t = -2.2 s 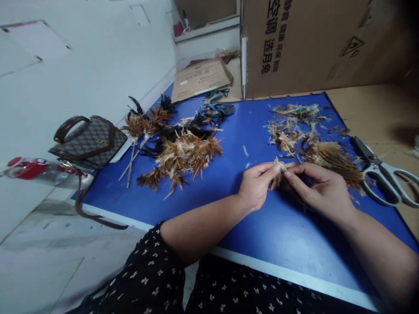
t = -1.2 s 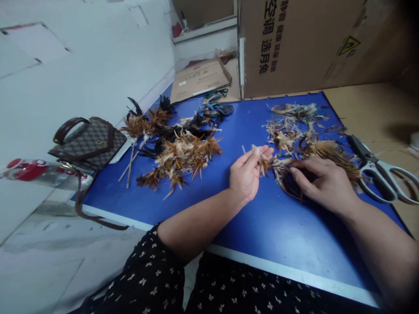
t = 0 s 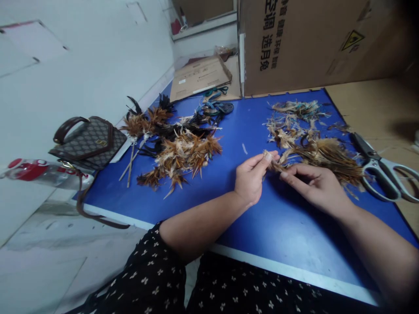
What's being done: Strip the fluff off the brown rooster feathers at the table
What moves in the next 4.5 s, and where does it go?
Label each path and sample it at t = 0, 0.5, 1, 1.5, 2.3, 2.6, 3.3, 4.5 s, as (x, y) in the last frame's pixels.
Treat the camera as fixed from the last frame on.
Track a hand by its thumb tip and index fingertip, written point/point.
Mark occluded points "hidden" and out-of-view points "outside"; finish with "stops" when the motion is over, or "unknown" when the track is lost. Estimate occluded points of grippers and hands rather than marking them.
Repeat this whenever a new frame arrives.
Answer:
small bunch of brown rooster feathers: (272, 164) (277, 169) (284, 171) (284, 169) (277, 167) (277, 168) (283, 179) (285, 182)
left hand: (274, 154)/(275, 154) (277, 157)/(277, 158) (288, 164)/(286, 166) (284, 163)/(284, 164) (285, 163)/(286, 165) (283, 164)/(281, 167) (293, 172)/(291, 175) (298, 179)/(288, 186)
right hand: (280, 175)/(285, 184) (300, 165)/(295, 173) (290, 166)/(286, 187) (292, 172)/(290, 183) (280, 175)/(283, 188) (284, 176)/(280, 178) (291, 170)/(285, 165) (291, 171)/(290, 177)

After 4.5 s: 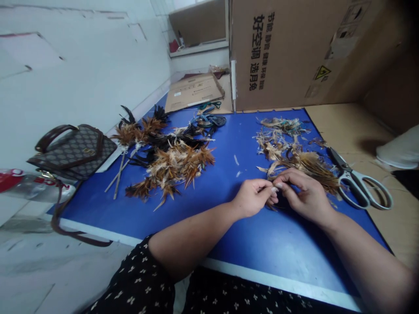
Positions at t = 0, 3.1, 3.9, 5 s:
small bunch of brown rooster feathers: (272, 192) (273, 196) (255, 178) (271, 180)
left hand: (284, 189)/(275, 195) (284, 185)/(277, 192) (259, 162)/(258, 168) (277, 180)/(277, 182)
right hand: (277, 182)/(276, 188) (291, 80)/(292, 84) (294, 177)/(292, 175) (274, 194)/(272, 191)

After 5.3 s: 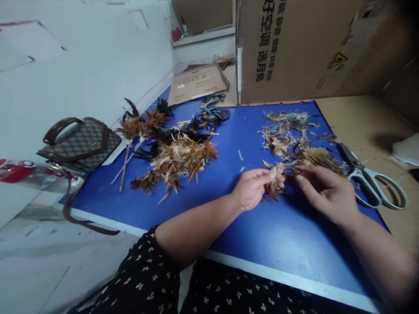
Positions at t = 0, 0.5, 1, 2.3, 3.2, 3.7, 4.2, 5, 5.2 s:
small bunch of brown rooster feathers: (274, 180) (280, 189) (283, 188) (285, 190) (288, 195) (274, 183) (279, 193) (279, 186) (278, 186)
left hand: (280, 173)/(280, 179) (286, 185)/(286, 190) (290, 188)/(288, 191) (294, 193)/(289, 196) (296, 201)/(290, 203) (281, 176)/(279, 178) (291, 184)/(286, 191) (287, 180)/(281, 188) (288, 180)/(282, 187)
right hand: (297, 179)/(294, 170) (299, 173)/(298, 168) (295, 181)/(290, 174) (295, 181)/(297, 183) (295, 185)/(294, 189) (296, 180)/(296, 182) (286, 181)/(286, 187) (297, 175)/(300, 180) (289, 182)/(286, 176)

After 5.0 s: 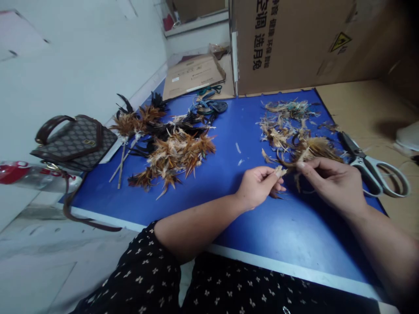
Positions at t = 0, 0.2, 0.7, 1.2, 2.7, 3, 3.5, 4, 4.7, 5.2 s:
small bunch of brown rooster feathers: (278, 178) (277, 177) (279, 172) (273, 165) (280, 176) (276, 173) (279, 176) (267, 165) (279, 180) (284, 197)
left hand: (286, 171)/(280, 179) (287, 171)/(282, 179) (283, 167)/(283, 170) (274, 158)/(276, 159) (282, 172)/(284, 176) (277, 171)/(279, 172) (280, 175)/(285, 178) (269, 163)/(271, 167) (281, 177)/(281, 181) (289, 195)/(288, 202)
right hand: (297, 166)/(300, 171) (288, 172)/(285, 167) (291, 170)/(286, 166) unknown

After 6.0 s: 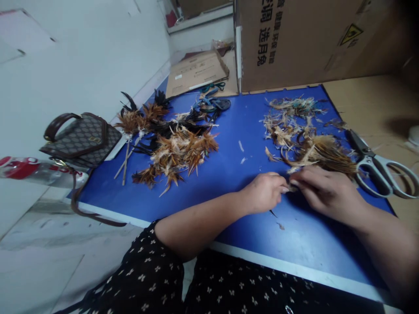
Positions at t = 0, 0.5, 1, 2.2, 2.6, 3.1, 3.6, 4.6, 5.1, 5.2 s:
small bunch of brown rooster feathers: (286, 189) (279, 180) (279, 178) (277, 178) (279, 183) (281, 177) (284, 179) (283, 187) (279, 193) (279, 193)
left hand: (284, 189)/(287, 194) (283, 174)/(281, 176) (285, 171)/(281, 178) (287, 168)/(281, 168) (291, 173)/(284, 173) (287, 169)/(282, 170) (289, 172)/(284, 173) (292, 173)/(286, 174) (297, 184)/(283, 176) (298, 187)/(282, 178)
right hand: (295, 184)/(290, 186) (287, 184)/(286, 188) (288, 184)/(286, 190) (284, 179)/(282, 174) (288, 176)/(288, 177) (283, 179)/(287, 170) (287, 176)/(288, 180) unknown

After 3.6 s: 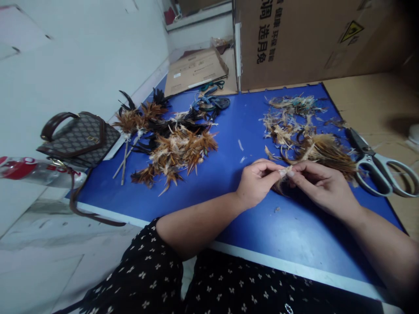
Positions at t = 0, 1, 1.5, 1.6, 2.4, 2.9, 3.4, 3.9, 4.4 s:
small bunch of brown rooster feathers: (283, 178) (283, 186) (279, 192) (278, 192) (280, 197) (283, 196) (279, 195) (287, 176) (286, 179)
left hand: (289, 171)/(283, 172) (292, 172)/(286, 173) (297, 183)/(283, 175) (298, 186)/(282, 177) (301, 190)/(287, 181) (295, 183)/(282, 179) (293, 185)/(281, 182) (286, 175)/(283, 181) (284, 177)/(283, 183)

